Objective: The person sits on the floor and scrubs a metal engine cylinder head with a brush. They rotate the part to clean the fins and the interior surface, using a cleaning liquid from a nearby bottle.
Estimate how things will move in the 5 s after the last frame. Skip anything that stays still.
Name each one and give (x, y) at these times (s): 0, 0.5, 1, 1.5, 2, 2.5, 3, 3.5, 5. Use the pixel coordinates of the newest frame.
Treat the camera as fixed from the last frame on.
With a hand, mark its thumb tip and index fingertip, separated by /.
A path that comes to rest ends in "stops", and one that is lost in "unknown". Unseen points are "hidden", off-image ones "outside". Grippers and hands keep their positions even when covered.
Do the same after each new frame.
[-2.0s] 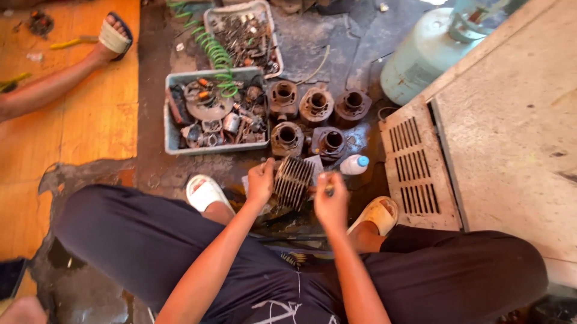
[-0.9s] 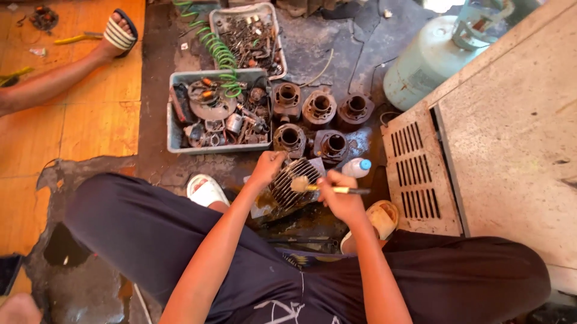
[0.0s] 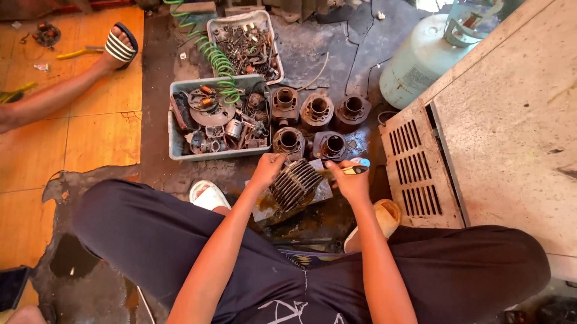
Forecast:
yellow-handled brush: (343, 171) (337, 160) (340, 167) (346, 179) (346, 168) (338, 178) (336, 170) (341, 166) (335, 188)
right hand: (329, 165)/(333, 173) (329, 150)/(327, 158) (335, 155)/(332, 162) (335, 171)/(332, 181) (346, 153)/(339, 161) (339, 166)/(334, 173) (333, 155)/(327, 164) (334, 154)/(330, 161) (324, 175)/(325, 192)

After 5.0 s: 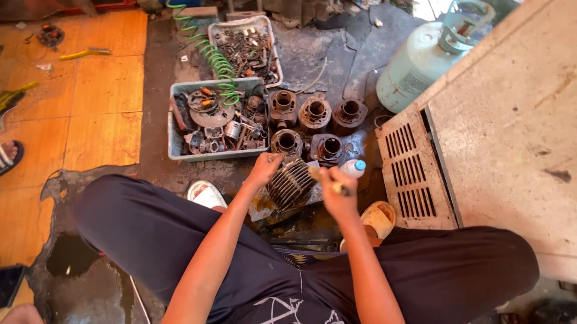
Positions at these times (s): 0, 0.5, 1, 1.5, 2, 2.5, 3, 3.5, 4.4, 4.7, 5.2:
yellow-handled brush: (331, 183) (271, 242) (339, 178) (274, 234) (287, 223) (309, 195) (344, 182) (316, 201) (329, 180) (321, 183) (342, 170)
right hand: (320, 171)/(321, 188) (260, 219)/(268, 226) (335, 165)/(328, 173) (264, 216)/(271, 220) (273, 210)/(278, 221) (298, 177)/(296, 196) (337, 175)/(333, 184) (328, 178)/(325, 183) (323, 173)/(317, 182) (315, 176)/(309, 189) (339, 158)/(330, 161)

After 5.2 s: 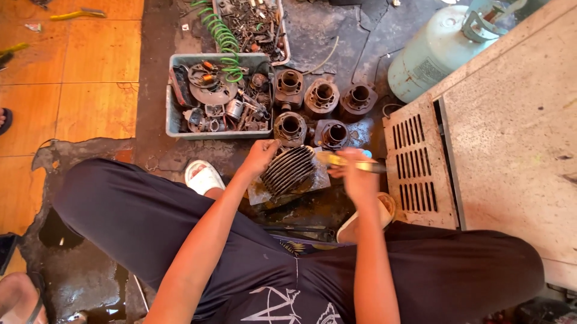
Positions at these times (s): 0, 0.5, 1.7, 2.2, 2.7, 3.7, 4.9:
yellow-handled brush: (350, 162) (335, 172) (291, 192) (325, 173) (342, 170) (337, 160) (307, 164)
right hand: (348, 150)/(338, 152) (324, 162)/(322, 174) (279, 183)/(275, 182) (318, 164)/(313, 165) (332, 161)/(327, 160) (329, 155)/(327, 158) (287, 164)/(294, 170)

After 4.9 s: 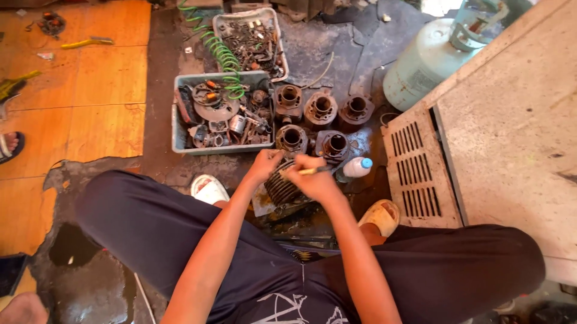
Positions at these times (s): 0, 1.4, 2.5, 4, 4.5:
yellow-handled brush: (308, 171) (321, 167) (318, 164) (345, 172) (346, 171)
right hand: (288, 172)/(296, 177) (301, 161)/(306, 166) (308, 162)/(316, 168) (333, 163)/(333, 168) (337, 161)/(337, 168)

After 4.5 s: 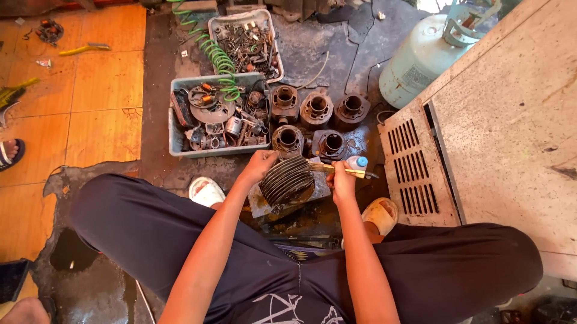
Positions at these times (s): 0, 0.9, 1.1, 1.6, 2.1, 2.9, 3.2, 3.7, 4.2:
yellow-handled brush: (343, 170) (342, 169) (339, 174) (342, 168) (303, 190) (270, 217) (307, 184) (328, 180) (331, 171)
right hand: (334, 160)/(334, 167) (337, 157)/(335, 161) (327, 166)/(326, 169) (330, 159)/(332, 166) (285, 183)/(285, 185) (259, 206)/(266, 209) (298, 179)/(302, 188) (310, 169)/(310, 179) (318, 166)/(320, 174)

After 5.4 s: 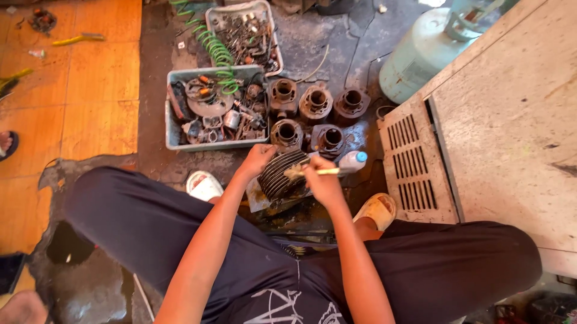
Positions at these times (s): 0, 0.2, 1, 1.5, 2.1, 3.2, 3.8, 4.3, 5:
yellow-handled brush: (322, 172) (333, 168) (316, 173) (295, 187) (325, 197) (310, 193) (321, 193) (295, 203) (307, 196)
right hand: (304, 164)/(303, 174) (321, 166)/(324, 173) (305, 169)/(309, 175) (277, 182)/(285, 188) (318, 183)/(318, 195) (297, 178)/(292, 189) (306, 182)/(307, 193) (281, 195)/(286, 203) (296, 193)/(294, 192)

